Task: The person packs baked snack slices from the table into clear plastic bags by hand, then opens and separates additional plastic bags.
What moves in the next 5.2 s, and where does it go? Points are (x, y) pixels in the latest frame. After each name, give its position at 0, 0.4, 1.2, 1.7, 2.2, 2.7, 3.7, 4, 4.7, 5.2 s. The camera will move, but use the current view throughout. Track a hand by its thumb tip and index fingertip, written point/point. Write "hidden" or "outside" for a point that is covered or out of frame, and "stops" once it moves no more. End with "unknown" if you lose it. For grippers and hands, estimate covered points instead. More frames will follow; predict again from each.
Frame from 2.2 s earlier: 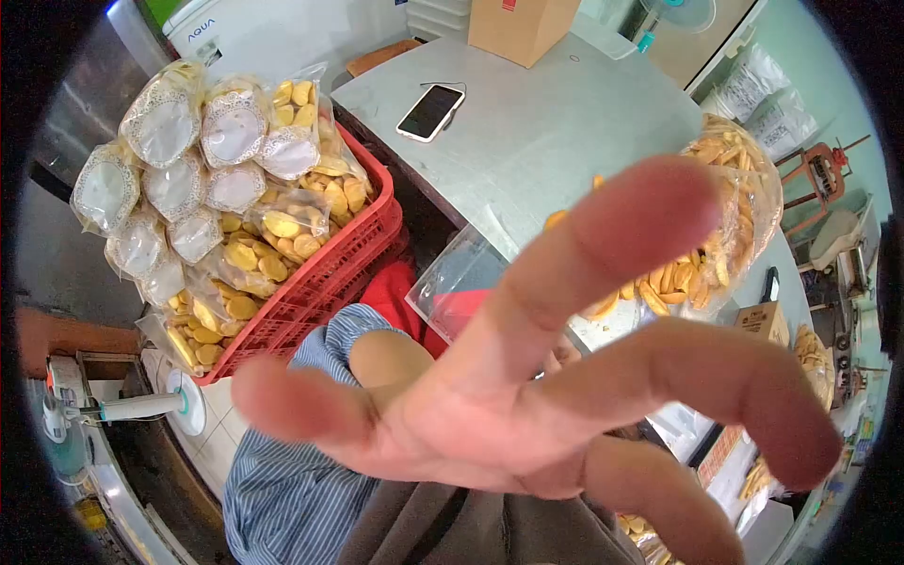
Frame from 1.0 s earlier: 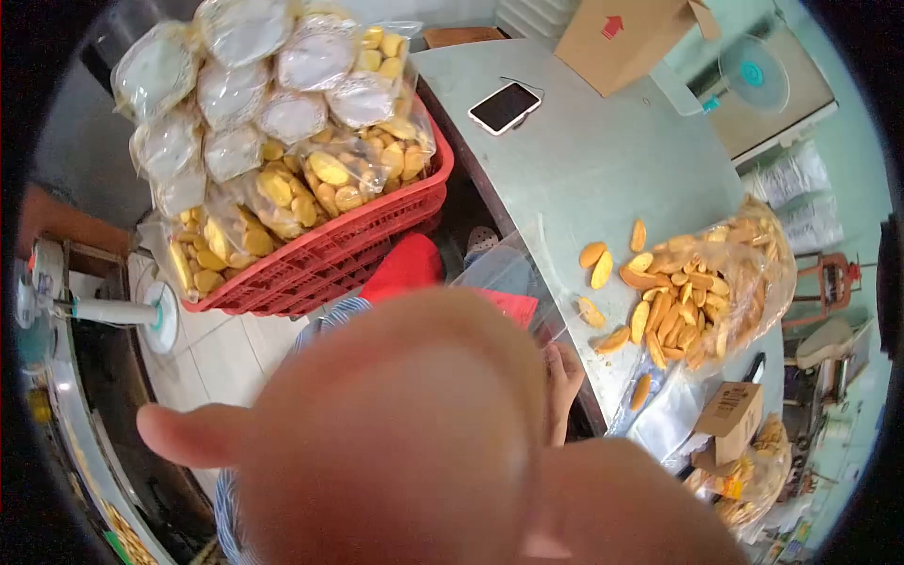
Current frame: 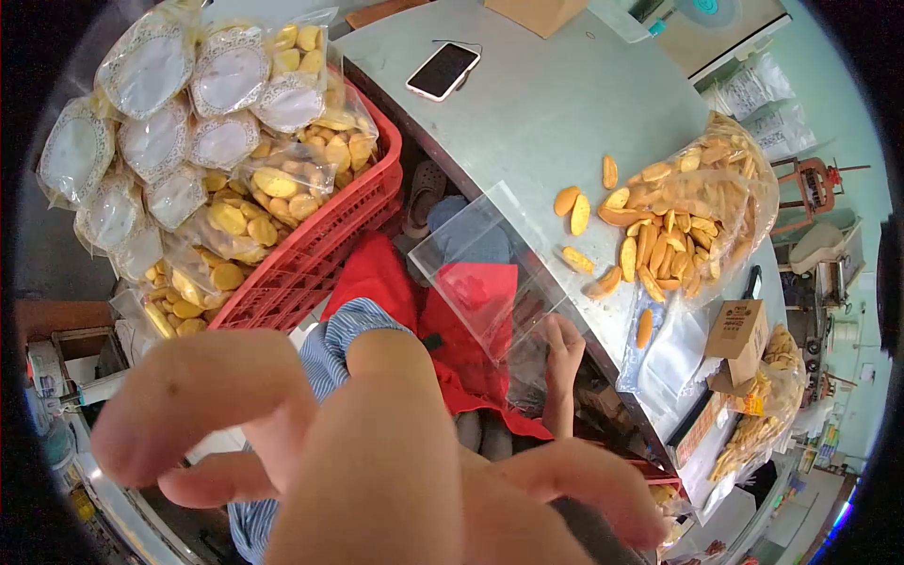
clear plastic zip bag: (490, 273) (487, 273) (473, 274) (473, 275) (467, 274) (587, 211) (469, 260) (482, 264) (469, 279) (469, 289)
right hand: (551, 319)/(542, 316) (548, 323)/(540, 322) (527, 315)/(519, 312) (528, 319)/(520, 317) (521, 316)/(516, 313) (575, 274)/(576, 276) (524, 316)/(523, 305) (549, 316)/(545, 300) (530, 317)/(532, 308) (533, 329)/(538, 323)

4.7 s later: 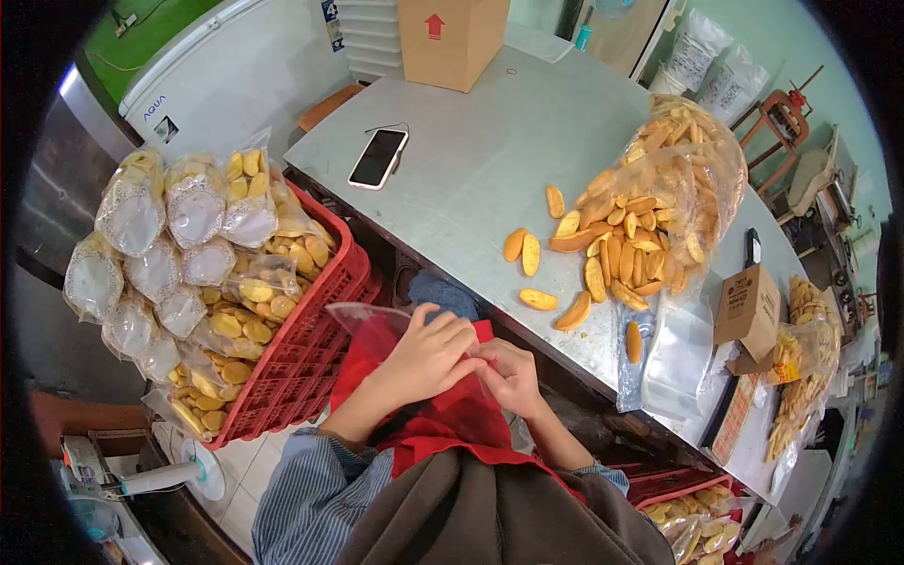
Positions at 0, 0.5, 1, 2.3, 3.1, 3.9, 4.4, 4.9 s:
clear plastic zip bag: (403, 343) (402, 352) (411, 324) (416, 304) (445, 298) (430, 308) stops
left hand: (481, 359)/(465, 352) (478, 369)/(470, 366) (461, 339)/(450, 337) (489, 388)/(470, 379) (437, 364)/(430, 318) (475, 338)/(477, 314) (473, 337)/(460, 322) (477, 342)/(475, 323)
right hand: (474, 365)/(474, 356) (476, 375)/(480, 369) (478, 375)/(482, 367) (477, 380)/(477, 366) (495, 329)/(492, 326) (485, 331)/(485, 312) (479, 353)/(478, 350) (479, 352)/(478, 347)

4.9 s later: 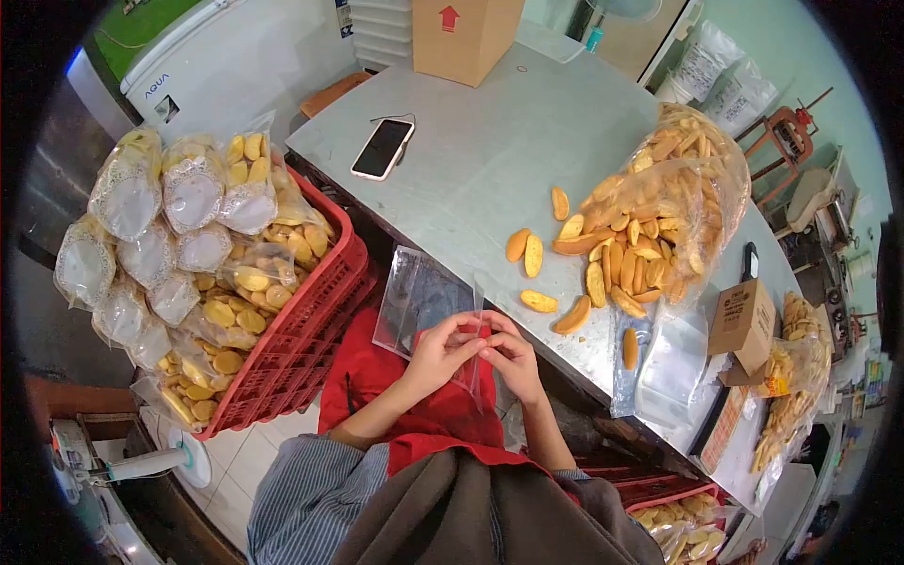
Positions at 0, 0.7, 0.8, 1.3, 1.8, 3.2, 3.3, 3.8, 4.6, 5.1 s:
clear plastic zip bag: (431, 311) (439, 307) (423, 314) (418, 331) (424, 330) (432, 349) (435, 350) (390, 345) (344, 336) (457, 344)
left hand: (478, 343)/(477, 323) (480, 345)/(476, 336) (478, 335)/(470, 317) (469, 344)/(463, 307) (483, 359)/(475, 322) (492, 357)/(475, 350) (494, 358)/(475, 350) (497, 375)/(481, 367) (449, 387)/(427, 367) (488, 308)/(476, 292)
right hand: (480, 353)/(479, 348) (494, 339)/(491, 322) (486, 340)/(486, 331) (486, 324)/(492, 325) (485, 331)/(486, 328) (483, 359)/(485, 351) (486, 360)/(486, 352) (485, 378)/(490, 368) (464, 379)/(464, 367) (518, 329)/(514, 323)

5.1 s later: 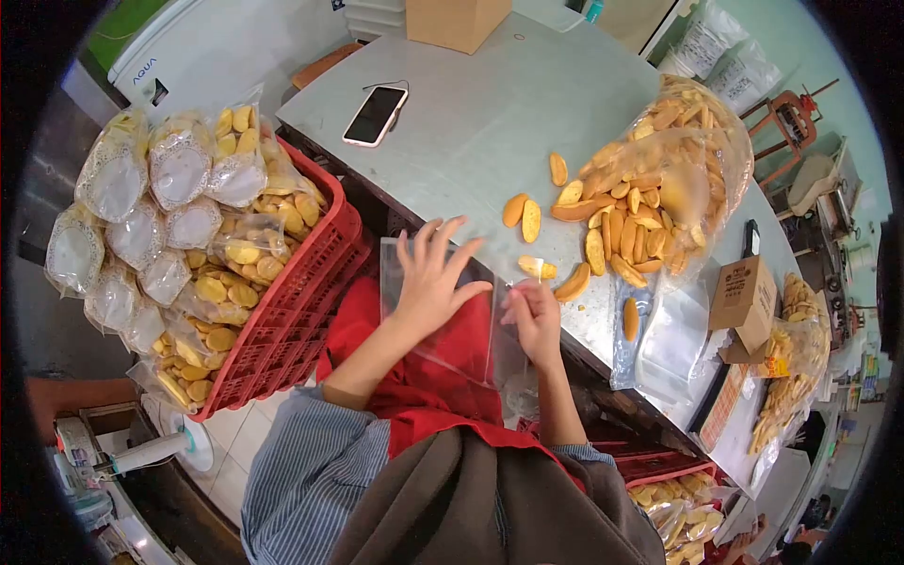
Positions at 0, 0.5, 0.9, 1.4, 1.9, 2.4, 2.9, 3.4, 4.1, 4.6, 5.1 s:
clear plastic zip bag: (452, 311) (435, 284) (432, 280) (424, 283) (443, 260) (506, 255) (408, 194) (429, 245) (470, 214) (510, 244) (497, 270)
left hand: (483, 272)/(471, 256) (482, 309)/(479, 292) (480, 305)/(471, 301) (473, 294)/(467, 271) (489, 306)/(491, 279) (527, 364)/(555, 340) (471, 361)/(481, 308) (352, 346)/(346, 314) (454, 282)/(451, 236) (470, 284)/(492, 246) (469, 302)/(482, 289)
right hand: (515, 295)/(511, 289) (491, 320)/(487, 309) (488, 319)/(488, 305) (481, 317)/(482, 310) (487, 301)/(493, 299) (537, 311)/(545, 292) (484, 275)/(496, 283) (489, 258)/(501, 287) (477, 274)/(478, 271) (538, 277)/(513, 241) (477, 293)/(482, 283)

